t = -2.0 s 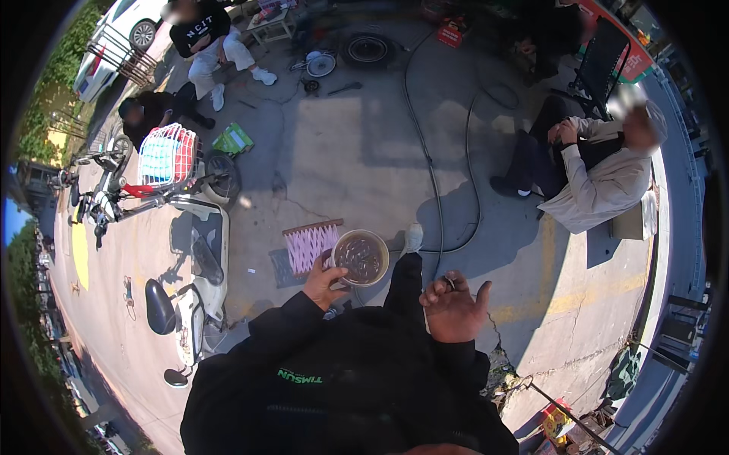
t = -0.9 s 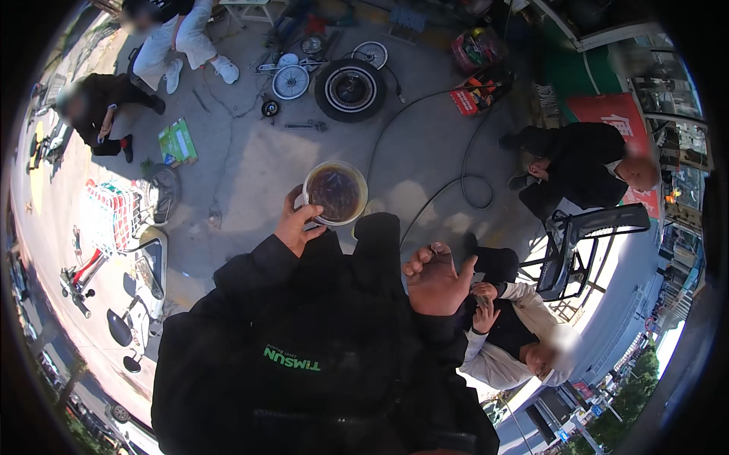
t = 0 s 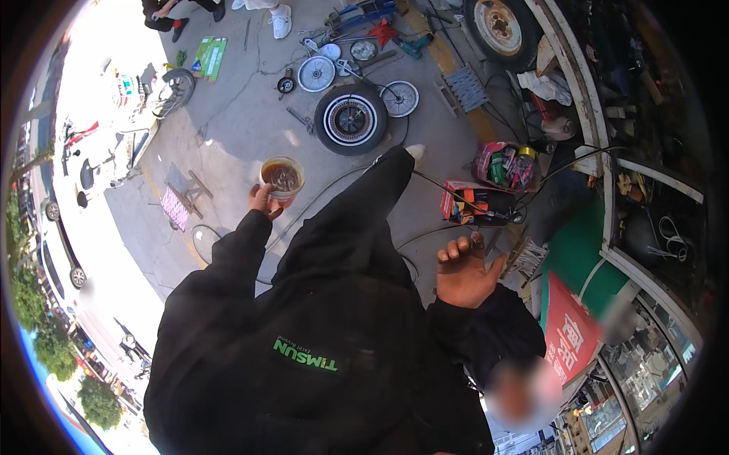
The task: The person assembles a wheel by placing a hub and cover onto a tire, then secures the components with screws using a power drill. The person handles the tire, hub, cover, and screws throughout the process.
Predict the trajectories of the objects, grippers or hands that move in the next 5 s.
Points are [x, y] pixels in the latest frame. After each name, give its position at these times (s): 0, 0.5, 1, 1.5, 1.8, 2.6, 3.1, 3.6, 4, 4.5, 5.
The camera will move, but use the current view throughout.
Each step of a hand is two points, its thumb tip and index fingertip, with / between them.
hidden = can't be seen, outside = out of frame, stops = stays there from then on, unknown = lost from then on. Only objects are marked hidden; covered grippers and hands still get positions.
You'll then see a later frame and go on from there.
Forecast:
orange plastic tub of grease: [281, 177] [315, 190] [372, 127] [415, 177] [418, 169] [381, 194] stops
black motor cable with connector: [399, 136] [399, 136] [399, 136] [399, 136] [399, 136] [399, 136] [399, 136] [399, 136] [371, 127] [389, 137] [389, 135]
small folding stool with gray woven seat: [464, 90] [464, 90] [464, 90] [464, 90] [464, 90] [464, 90] [457, 96] [428, 103] stops
left hand: [272, 186]/[263, 182] [312, 187]/[296, 197] [370, 136]/[358, 149] [420, 179]/[423, 192] [424, 173]/[426, 176] [386, 197]/[395, 200] [468, 90]/[463, 89] [358, 91]/[353, 105] [355, 123]/[357, 120] [372, 126]/[368, 130] [381, 119]/[379, 124]
right hand: [508, 255]/[476, 233] [572, 139]/[536, 121] outside outside/[352, 2] [339, 20]/[349, 42] [323, 61]/[324, 77] [327, 54]/[325, 74] [346, 30]/[335, 56] [331, 66]/[334, 84] [331, 106]/[340, 120] [334, 114]/[348, 127]

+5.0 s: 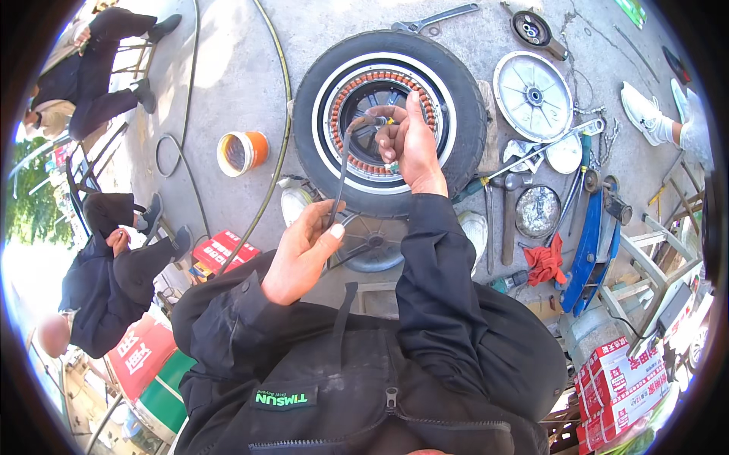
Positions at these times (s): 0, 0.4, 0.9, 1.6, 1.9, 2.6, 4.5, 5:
black motor cable with connector: [338, 196] [341, 193] [340, 197] [341, 202] [339, 203] [341, 200] [361, 192] [362, 186]
left hand: [340, 231]/[340, 207] [344, 232]/[340, 206] [345, 235]/[342, 206] [345, 227]/[340, 193] [344, 227]/[339, 195] [347, 229]/[341, 193] [422, 231]/[407, 196] [424, 231]/[412, 202]
right hand: [419, 93]/[371, 115] [417, 86]/[366, 115] [437, 105]/[375, 112] [411, 133]/[371, 108] [404, 136]/[369, 111] [419, 129]/[369, 101] [451, 111]/[393, 103] [448, 117]/[389, 107]

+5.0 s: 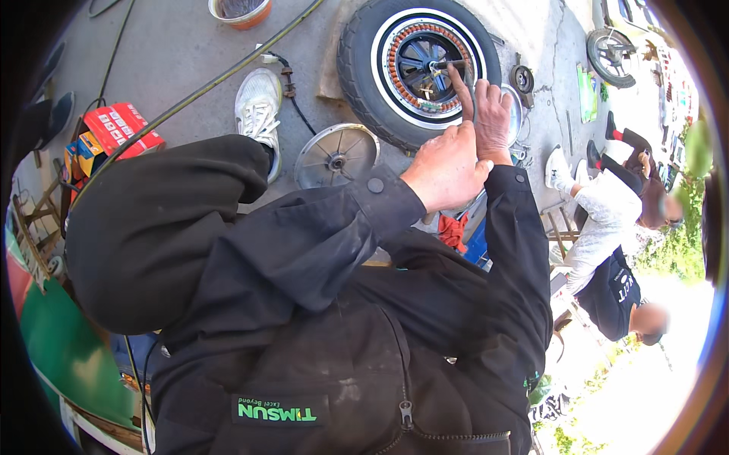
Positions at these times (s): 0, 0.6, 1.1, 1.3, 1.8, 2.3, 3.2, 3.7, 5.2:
black motor cable with connector: [472, 109] [475, 112] [488, 136] [477, 148] [379, 195] [378, 193] [487, 146] [490, 136] [490, 131]
left hand: [485, 165]/[466, 140] [484, 164]/[466, 138] [472, 191]/[476, 143] [472, 193]/[476, 142] [470, 202]/[473, 193] [480, 198]/[477, 159] [479, 196]/[475, 142] stops
right hand: [475, 98]/[450, 64] [485, 111]/[463, 76] [461, 88]/[462, 63] [448, 91]/[457, 63] [446, 98]/[461, 71] [455, 106]/[460, 72] [463, 90]/[456, 68] [467, 79]/[462, 61] [455, 53]/[455, 67]

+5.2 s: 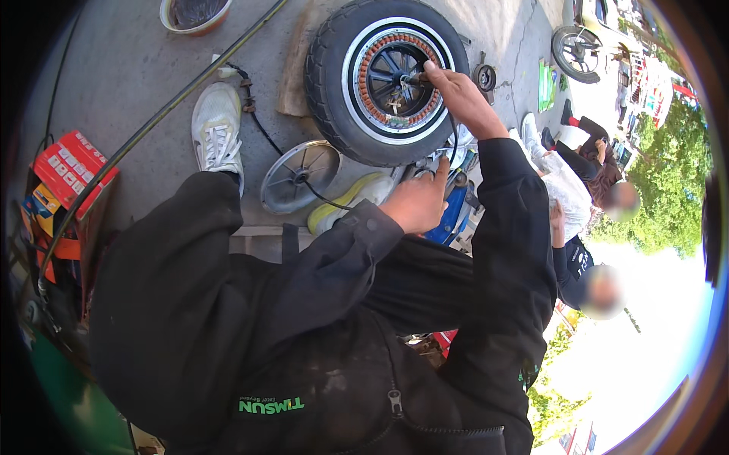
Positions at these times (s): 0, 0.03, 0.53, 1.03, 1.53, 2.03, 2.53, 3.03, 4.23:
black motor cable with connector: [454, 144] [455, 143] [451, 144] [427, 150] [393, 140] [371, 145] [358, 130] [360, 137] [346, 155]
left hand: [443, 204]/[439, 157] [443, 204]/[439, 157] [442, 204]/[437, 156] [417, 188]/[406, 162] [382, 172]/[376, 148] [365, 170]/[357, 147] [352, 153]/[346, 140] [351, 166]/[346, 143] [334, 185]/[313, 180]
right hand: [429, 71]/[424, 80] [432, 62]/[421, 79] [469, 78]/[431, 81] [450, 88]/[407, 83] [430, 85]/[411, 64] [384, 87]/[411, 66] [382, 85]/[398, 54] [390, 76]/[411, 49] [362, 89]/[410, 62]

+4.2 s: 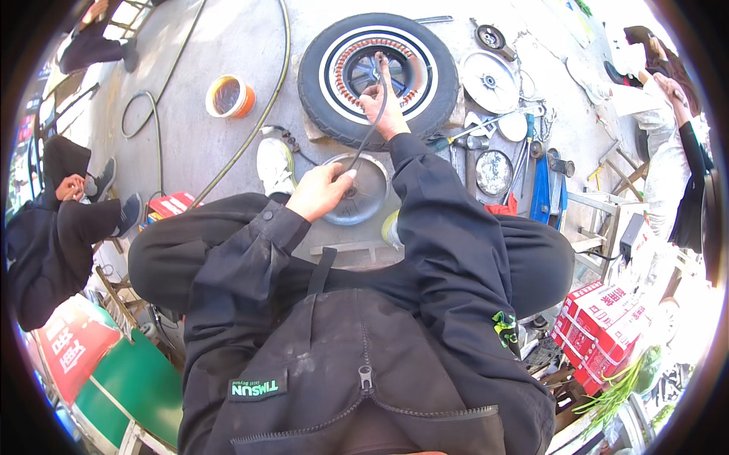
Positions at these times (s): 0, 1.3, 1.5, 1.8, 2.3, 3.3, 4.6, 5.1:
black motor cable with connector: [360, 149] [340, 130] [336, 128] [336, 126] [336, 128] [360, 130] [391, 136] [390, 138]
left hand: [353, 174]/[345, 180] [330, 148]/[334, 165] [327, 145]/[330, 161] [325, 146]/[328, 163] [324, 148]/[327, 165] [349, 151]/[353, 164] [378, 164]/[384, 175] [378, 163]/[380, 176]
right hand: [362, 98]/[385, 59] [359, 90]/[392, 58] [355, 93]/[389, 61] [357, 87]/[392, 52] [352, 88]/[383, 62] [364, 95]/[388, 67] [386, 90]/[385, 69] [373, 81]/[378, 66]

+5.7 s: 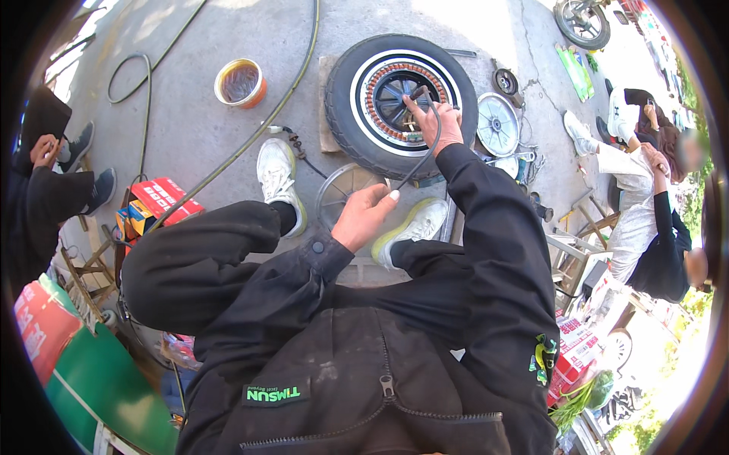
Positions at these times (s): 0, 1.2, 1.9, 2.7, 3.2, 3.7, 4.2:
round hub motor cover, black outside and silver inside: [346, 196] [351, 194] [404, 235] [454, 129] [432, 85] [417, 80] [407, 85]
black motor cable with connector: [411, 173] [306, 161] [306, 161] [358, 58] outside outside outside
left hand: [396, 194]/[392, 205] [324, 188]/[319, 180] [323, 217]/[350, 188] [418, 153]/[409, 143] [470, 7]/[459, 18] outside outside
right hand: [432, 116]/[404, 94] [334, 252]/[349, 225] [435, 291]/[430, 275] [505, 157]/[494, 142] [477, 107]/[464, 94] [462, 96]/[453, 86] [447, 89]/[445, 86]

